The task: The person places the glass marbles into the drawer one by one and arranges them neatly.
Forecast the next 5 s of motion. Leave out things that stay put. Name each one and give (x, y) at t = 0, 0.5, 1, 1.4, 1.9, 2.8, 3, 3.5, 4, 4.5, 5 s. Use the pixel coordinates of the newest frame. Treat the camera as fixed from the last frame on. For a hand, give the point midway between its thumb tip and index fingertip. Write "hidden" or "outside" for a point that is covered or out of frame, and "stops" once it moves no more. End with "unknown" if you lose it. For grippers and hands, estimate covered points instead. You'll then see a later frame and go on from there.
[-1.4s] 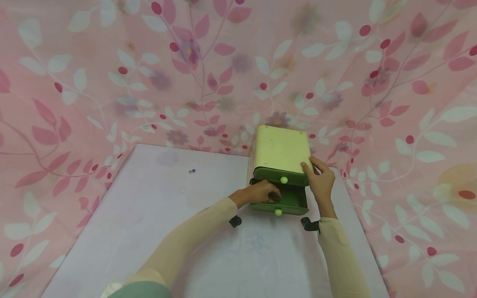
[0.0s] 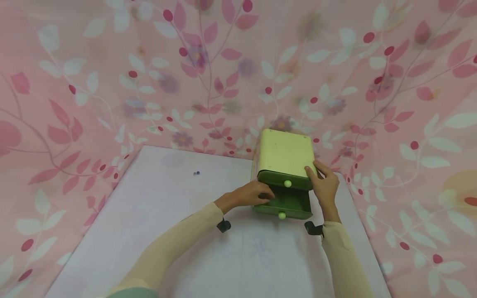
left hand: (270, 202) (258, 193) (238, 186) (216, 179) (204, 176) (190, 173) stops

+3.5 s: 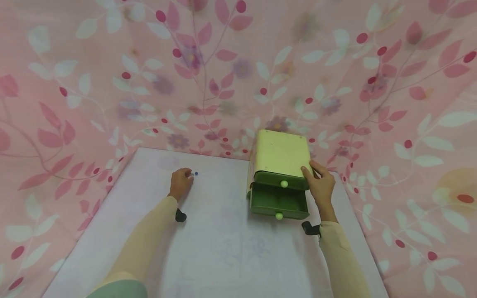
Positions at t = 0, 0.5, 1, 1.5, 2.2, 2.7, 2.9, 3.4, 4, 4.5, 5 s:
pale blue glass marble: (192, 174) (192, 174) (192, 173) (192, 174) (192, 173) (200, 170) (202, 171) (210, 173) (223, 178) (241, 181) (251, 188)
left hand: (189, 175) (190, 174) (189, 174) (189, 174) (190, 174) (198, 169) (199, 169) (208, 171) (222, 177) (240, 180) (249, 188)

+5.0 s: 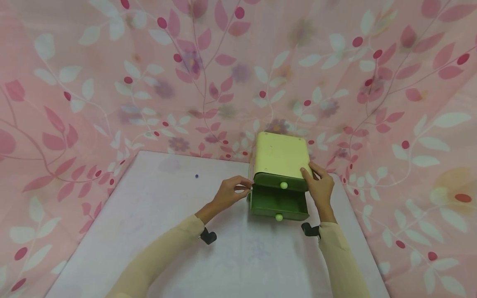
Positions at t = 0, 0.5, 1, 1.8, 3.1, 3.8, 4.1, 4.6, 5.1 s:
pale blue glass marble: (250, 189) (260, 193) (267, 200) hidden hidden hidden hidden hidden hidden
left hand: (249, 189) (259, 195) (266, 201) (270, 203) (266, 206) (266, 206) (266, 206) (255, 197) (231, 183)

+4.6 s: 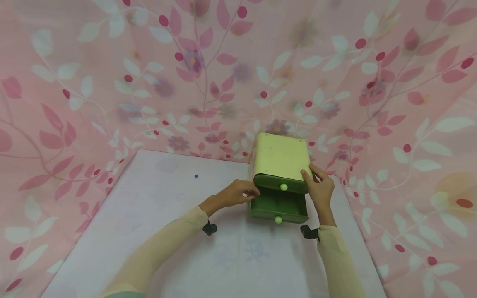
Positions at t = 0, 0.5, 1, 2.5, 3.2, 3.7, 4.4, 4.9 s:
dark blue glass marble: (196, 176) (196, 176) (196, 176) (196, 176) (198, 176) (197, 179) (202, 177) (215, 180)
left hand: (255, 198) (230, 184) (200, 170) (193, 173) (196, 178) (195, 180) (202, 176) (215, 180)

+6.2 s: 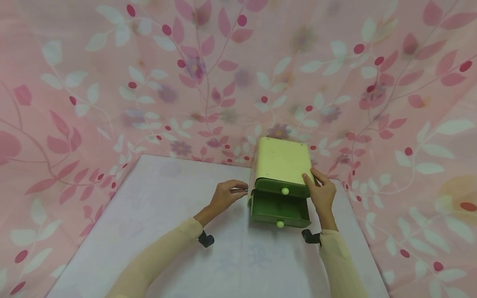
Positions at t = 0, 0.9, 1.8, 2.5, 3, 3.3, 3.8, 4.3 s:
dark blue glass marble: (244, 190) (260, 198) (267, 200) (272, 202) hidden hidden hidden hidden
left hand: (245, 192) (261, 199) (268, 202) (273, 205) (273, 207) stops

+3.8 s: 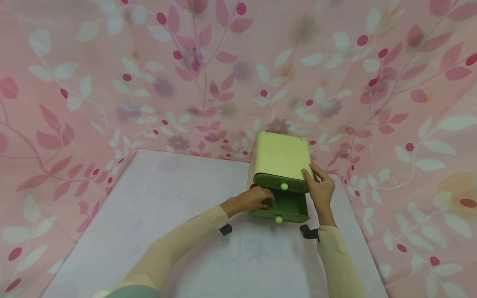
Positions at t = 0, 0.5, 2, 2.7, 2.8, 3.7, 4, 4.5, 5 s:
green lower drawer with round knob: (279, 209) (279, 209) (279, 209) (279, 209) (279, 209) (279, 207) (279, 206) (278, 202) (277, 198)
left hand: (270, 207) (271, 207) (273, 215) (277, 236) (279, 234) (280, 229) (281, 227) (279, 219) (279, 212)

